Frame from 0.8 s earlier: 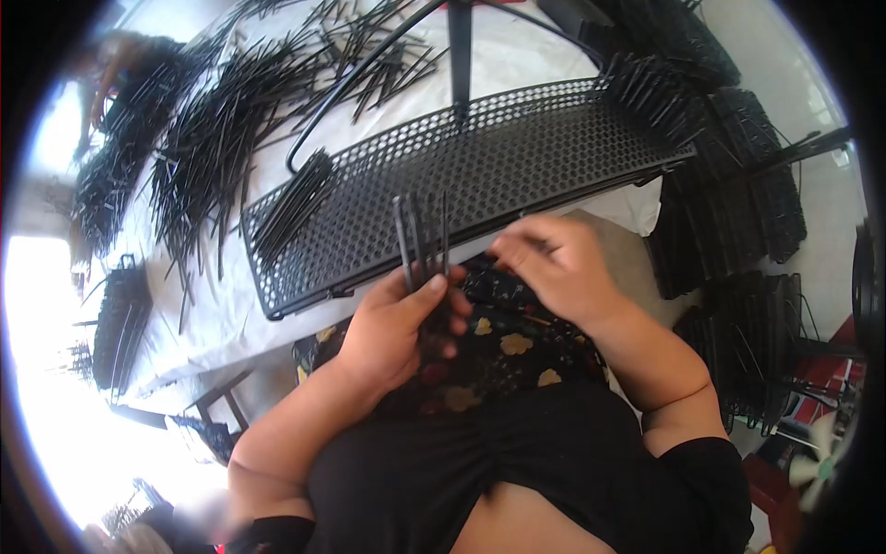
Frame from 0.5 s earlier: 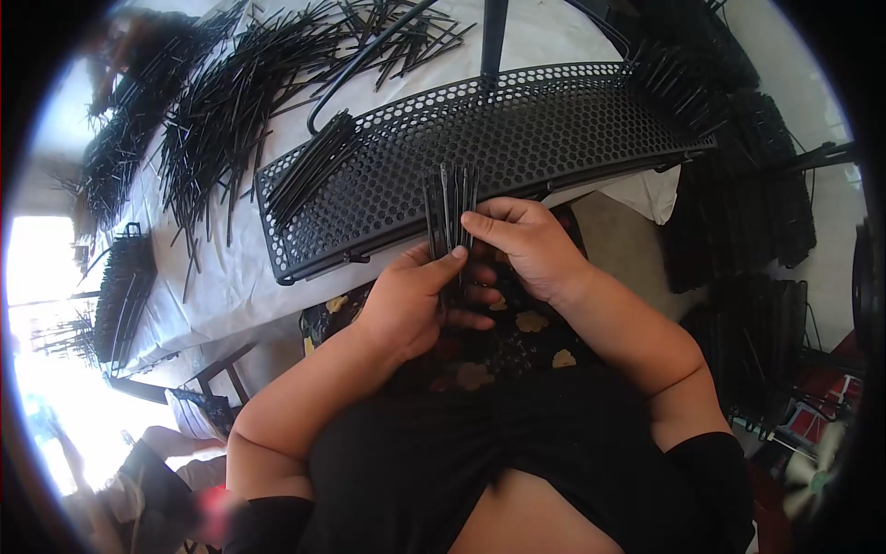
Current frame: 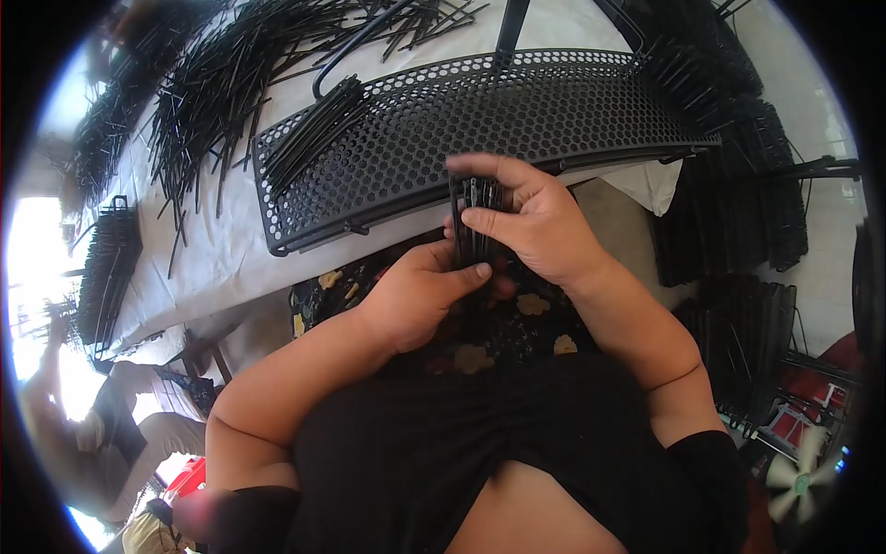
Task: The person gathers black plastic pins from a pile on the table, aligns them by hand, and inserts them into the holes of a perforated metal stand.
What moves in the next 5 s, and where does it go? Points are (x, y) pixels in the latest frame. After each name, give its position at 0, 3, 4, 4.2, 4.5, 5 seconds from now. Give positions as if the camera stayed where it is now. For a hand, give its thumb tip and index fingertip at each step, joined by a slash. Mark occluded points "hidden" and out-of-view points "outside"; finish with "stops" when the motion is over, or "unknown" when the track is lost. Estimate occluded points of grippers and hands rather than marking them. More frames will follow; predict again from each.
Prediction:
small bundle of black plastic pins: (475, 224) hidden (516, 193) (523, 202) (549, 226) (589, 186)
left hand: (484, 267)/(501, 265) (430, 203)/(428, 229) (519, 227)/(524, 238) (549, 250)/(555, 236) (550, 255)/(569, 260) (513, 245)/(518, 224)
right hand: (469, 214)/(451, 169) (848, 343)/(836, 330) (555, 194)/(537, 176) (534, 204)/(532, 160) (548, 208)/(533, 155) (626, 138)/(612, 127)

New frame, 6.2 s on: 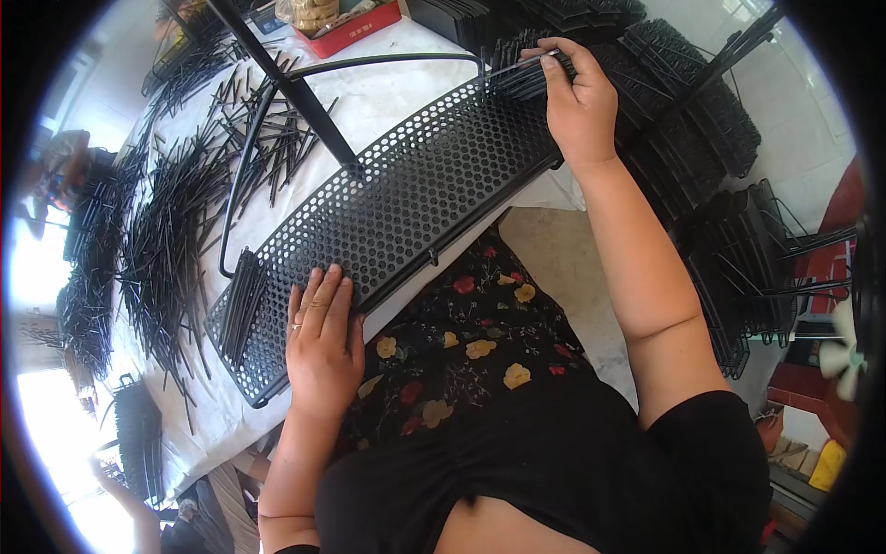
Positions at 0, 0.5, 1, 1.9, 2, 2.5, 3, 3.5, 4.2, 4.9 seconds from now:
small bundle of black plastic pins: (530, 76) (526, 77) (502, 76) (504, 78) hidden hidden hidden hidden hidden hidden
large bundle of black plastic pins: (242, 305) (242, 305) (242, 305) (242, 305) (242, 305) (265, 335) (350, 340) (357, 347) (335, 347) (339, 348)
left hand: (350, 317)/(346, 280) (350, 317)/(346, 280) (348, 318)/(345, 280) (358, 319)/(347, 282) (348, 326)/(336, 296) (331, 344)/(251, 296) (359, 376)/(361, 363) (368, 389)/(380, 379) (348, 388)/(357, 363) (344, 386)/(354, 359)
right hand: (545, 57)/(540, 45) (539, 60)/(532, 46) (507, 49)/(497, 35) (514, 52)/(508, 28) (515, 52)/(508, 33) (529, 168)/(519, 148) (374, 312)/(340, 277) (368, 283)/(341, 260) (331, 358)/(332, 357) (334, 357)/(334, 349)

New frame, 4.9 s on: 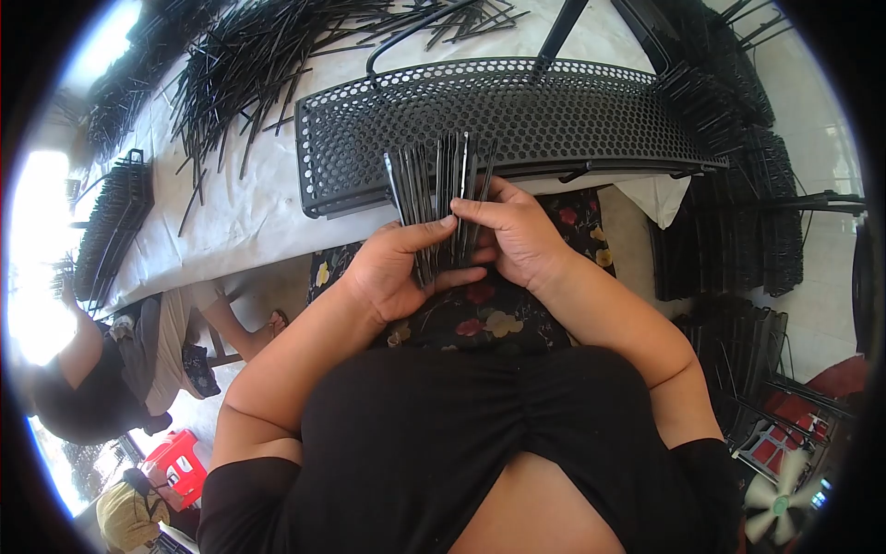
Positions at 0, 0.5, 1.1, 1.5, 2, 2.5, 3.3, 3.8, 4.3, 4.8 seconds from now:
left hand: (447, 231)/(469, 212) (445, 235)/(472, 215) (457, 233)/(462, 217) (447, 220)/(452, 206) (462, 233)/(479, 216) (450, 234)/(474, 223) (467, 230)/(469, 217) stops
right hand: (458, 196)/(456, 191) (461, 197)/(456, 192) (466, 197)/(465, 189) (485, 190)/(484, 184) (472, 202)/(464, 197) (445, 201)/(439, 194) (496, 182)/(487, 147) (509, 175)/(501, 150) (507, 180)/(498, 165) (521, 183)/(516, 169)

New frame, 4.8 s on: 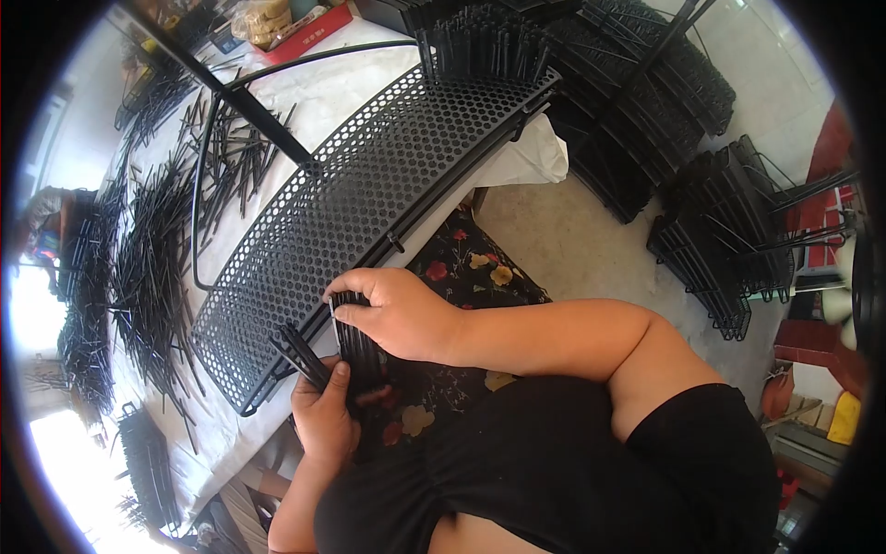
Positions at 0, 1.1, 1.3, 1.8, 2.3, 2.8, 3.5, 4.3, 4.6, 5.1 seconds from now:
large bundle of black plastic pins: (305, 360) (301, 345) (300, 346) (299, 346) (299, 347) (299, 348) (298, 347) (304, 343) (309, 333) (351, 271)
flat bunch of black plastic pins: (359, 337) (559, 60) (547, 62) (545, 61) (536, 60) (523, 65) (515, 56) stops
single black plastic pin: hidden (320, 316) (320, 316) (321, 318) (322, 318) (322, 318) (323, 317) (327, 313) (336, 304) (390, 231)
left hand: (342, 365)/(346, 362) (324, 346)/(331, 344) (325, 346)/(331, 342) (324, 347)/(331, 346) (323, 347)/(332, 346) (322, 348)/(333, 346) (324, 346)/(333, 345) (328, 346)/(339, 344) (335, 340)/(346, 338) (383, 285)/(397, 283)
right hand: (341, 310)/(335, 296) (586, 35)/(579, 19) (570, 38)/(565, 24) (572, 38)/(563, 23) (552, 31)/(547, 17) (535, 37)/(527, 24) (501, 31)/(488, 15) (532, 36)/(511, 3) (525, 33)/outside (382, 246)/(367, 164)

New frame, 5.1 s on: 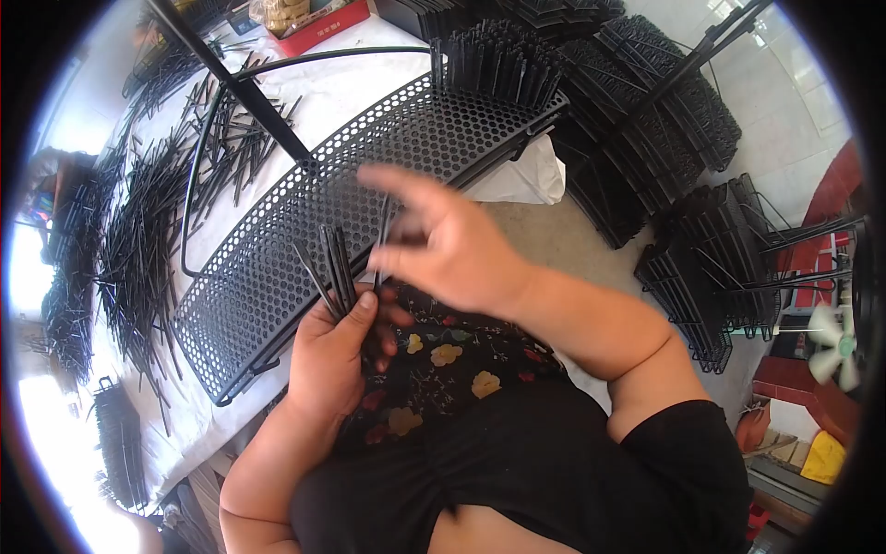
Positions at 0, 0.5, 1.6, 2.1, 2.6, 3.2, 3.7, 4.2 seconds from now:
large bundle of black plastic pins: (338, 277) (320, 318) (322, 308) (311, 312) (309, 305) (314, 295) (344, 318) (350, 323)
single black plastic pin: (381, 242) (498, 61) hidden hidden hidden hidden hidden hidden
few black plastic pins: hidden hidden (337, 291) (463, 67) (427, 62) hidden hidden hidden
left hand: (368, 294)/(382, 293) (315, 316)/(344, 305) (340, 332)/(359, 325) (326, 326)/(339, 322) (319, 321)/(338, 309) (328, 323)/(349, 318) (359, 349)/(382, 337) (352, 345)/(374, 334)
right hand: (371, 257)/(365, 172) (496, 47)/(491, 8) (324, 270)/(321, 265) (494, 48)/(494, 42) (423, 38)/(430, 13) (319, 273)/(324, 261) (332, 318)/(311, 290) (337, 305)/(317, 289)

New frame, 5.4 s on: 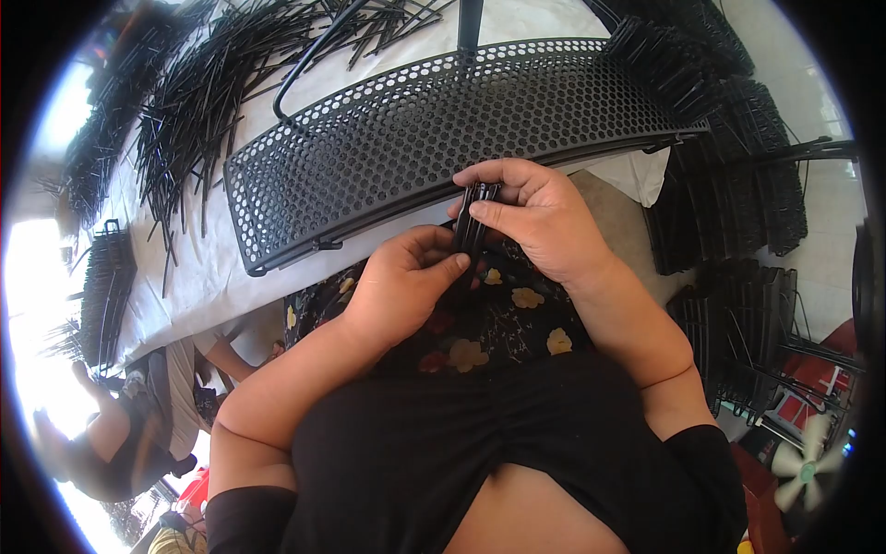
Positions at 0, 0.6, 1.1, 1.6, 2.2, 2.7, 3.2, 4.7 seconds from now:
large bundle of black plastic pins: (473, 229) (479, 229) (700, 87) (686, 80) (673, 65) (662, 45) (653, 45) (642, 44)
left hand: (464, 257)/(470, 252) (464, 265)/(468, 261) (400, 219)/(406, 162) unknown
right hand: (476, 207)/(457, 180) (479, 208)/(462, 189) (726, 93)/(732, 80) (709, 79)/(711, 66) (694, 59)/(695, 43) (670, 26)/outside (667, 27)/(664, 11) (654, 15)/outside

